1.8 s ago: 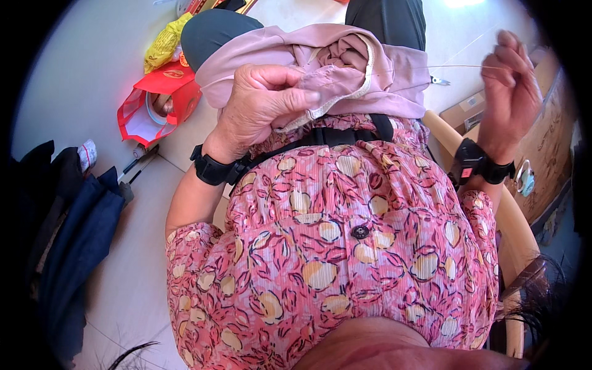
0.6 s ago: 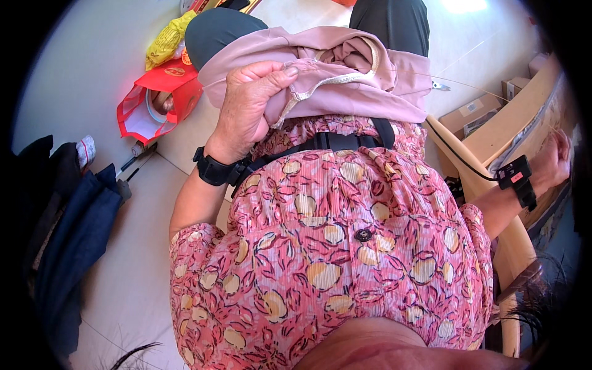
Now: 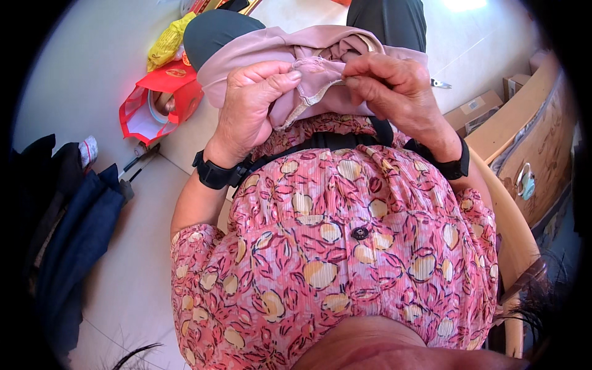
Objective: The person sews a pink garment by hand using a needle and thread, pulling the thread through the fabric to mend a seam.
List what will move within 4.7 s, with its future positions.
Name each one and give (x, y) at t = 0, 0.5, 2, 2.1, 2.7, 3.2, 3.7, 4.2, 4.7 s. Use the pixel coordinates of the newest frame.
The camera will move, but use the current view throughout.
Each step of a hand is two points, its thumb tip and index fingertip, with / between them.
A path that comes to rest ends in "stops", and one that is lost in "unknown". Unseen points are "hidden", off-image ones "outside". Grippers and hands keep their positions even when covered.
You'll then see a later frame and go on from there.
sewing needle with thread: (337, 79) (324, 82) (318, 80) (317, 81) (319, 87) (332, 83) (331, 86) (320, 85) (320, 84)
left hand: (291, 76)/(307, 71) (292, 77)/(308, 70) (304, 84)/(301, 77) (300, 83)/(299, 78) (292, 80)/(298, 77) (285, 76)/(295, 77) (282, 75)/(292, 75) (287, 74)/(297, 76) (288, 74)/(298, 74)
right hand: (354, 79)/(345, 76) (343, 93)/(338, 84) (339, 90)/(332, 82) (340, 91)/(333, 82) (339, 95)/(336, 88) (345, 83)/(343, 78) (351, 91)/(349, 89) (340, 89)/(338, 86) (337, 89)/(337, 85)

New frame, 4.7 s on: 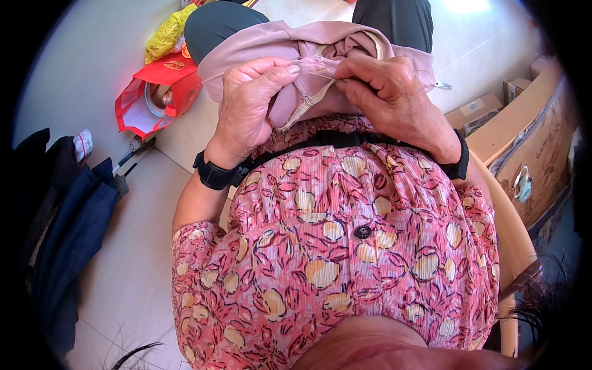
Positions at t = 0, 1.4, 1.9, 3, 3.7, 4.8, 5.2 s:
pink garment: (315, 67) (315, 59) (323, 63) (342, 65) (350, 58) (343, 57) (334, 56)
sewing needle with thread: (325, 77) (318, 69) (329, 70) (357, 68) (377, 62) (347, 72) (349, 69)
left hand: (291, 67)/(302, 67) (305, 74)/(304, 63) (316, 90)/(324, 81) (331, 96)/(347, 88) (328, 70)/(329, 58) (335, 77)/(340, 63) (326, 72)/(327, 60)
right hand: (343, 83)/(343, 78) (334, 77)/(328, 64) (360, 49)/(352, 37) (372, 72)/(364, 63) (392, 65)/(392, 55) (365, 76)/(360, 60) (367, 74)/(364, 66)

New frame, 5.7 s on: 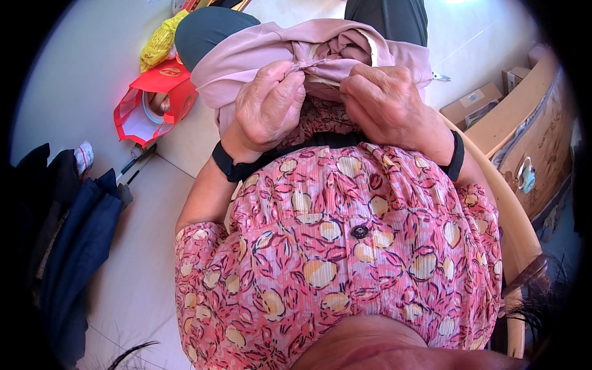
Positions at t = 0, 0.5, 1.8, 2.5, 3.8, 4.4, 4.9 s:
pink garment: (310, 64) (305, 67) (312, 71) (292, 74) (334, 61) (343, 66) (334, 66)
sewing needle with thread: (337, 86) (374, 89) (453, 28) (508, 75) (376, 52) (376, 65) (388, 28)
left hand: (298, 83)/(298, 71) (292, 78)/(288, 69) (295, 71)/(299, 58) (274, 75)/(280, 62) (315, 83)/(335, 69) (326, 94)/(338, 80) (320, 67)/(325, 69)
right hand: (351, 96)/(350, 92) (386, 86)/(388, 94) (461, 29)/(450, 17) (526, 85)/(522, 79) (385, 78)/(384, 71) (385, 88)/(385, 81) (380, 64)/(382, 53)

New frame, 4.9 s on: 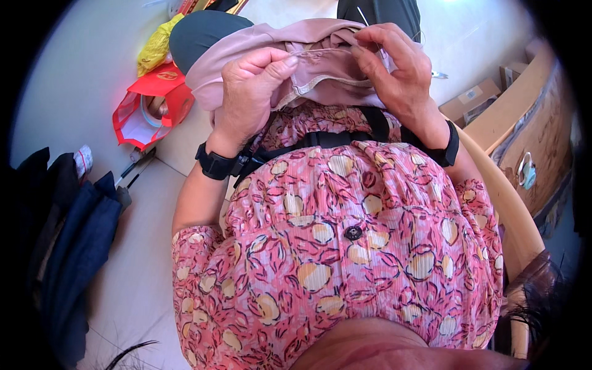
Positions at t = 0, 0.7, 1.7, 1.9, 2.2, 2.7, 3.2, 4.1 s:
pink garment: (307, 63) (298, 59) (282, 66) (280, 66) (279, 66) (280, 65) (285, 71) (278, 72)
sewing needle with thread: (363, 17) (318, 62) (301, 69) (298, 70) (296, 72) (297, 74) (300, 86) (313, 28)
left hand: (292, 65)/(298, 67) (288, 71)/(292, 63) (264, 108)/(272, 90) (265, 106)/(269, 91) (263, 107)/(267, 91) (263, 108)/(269, 92) (280, 97)/(284, 90) (254, 79)/(268, 85)
right hand: (357, 56)/(357, 44) (332, 86)/(328, 74) (313, 67)/(313, 63) (307, 69)/(307, 65) (304, 71)/(305, 67) (307, 70)/(308, 66) (307, 82)/(305, 85) (318, 36)/(316, 22)

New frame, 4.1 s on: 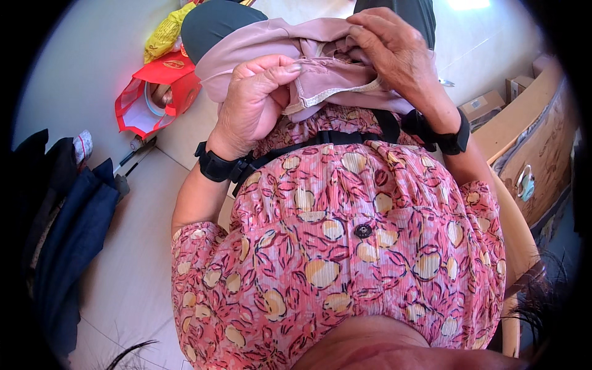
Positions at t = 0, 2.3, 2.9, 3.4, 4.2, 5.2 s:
sewing needle with thread: (348, 24) hidden (304, 79) (301, 80) (299, 76) (299, 66)
left hand: (289, 67)/(302, 74) (262, 59)/(272, 62) (276, 70)/(287, 71) (273, 68)/(284, 68) (284, 79)/(278, 73) (290, 79)/(288, 67)

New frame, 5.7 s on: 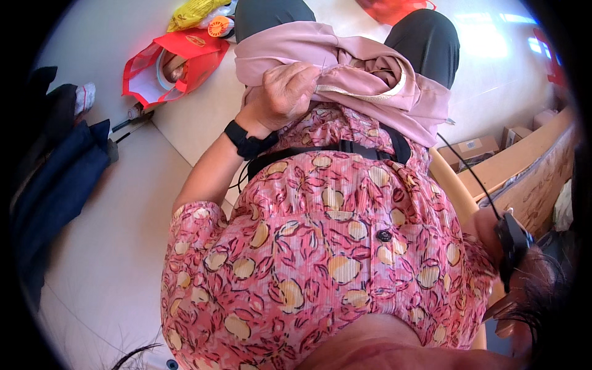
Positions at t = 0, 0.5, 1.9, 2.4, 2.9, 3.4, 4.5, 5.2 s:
pink garment: (338, 76) (309, 89) (332, 84) (382, 64) (346, 77) stops
sewing needle with thread: (322, 66) (292, 79) (318, 71) (363, 54) hidden hidden hidden hidden
left hand: (314, 76)/(320, 68) (288, 89)/(289, 82) (309, 83)/(312, 75) (351, 64)/(359, 55) unknown
right hand: (551, 158)/(553, 136) (413, 84)/(404, 69) (538, 177)/(538, 154) (469, 58)/(480, 44) unknown

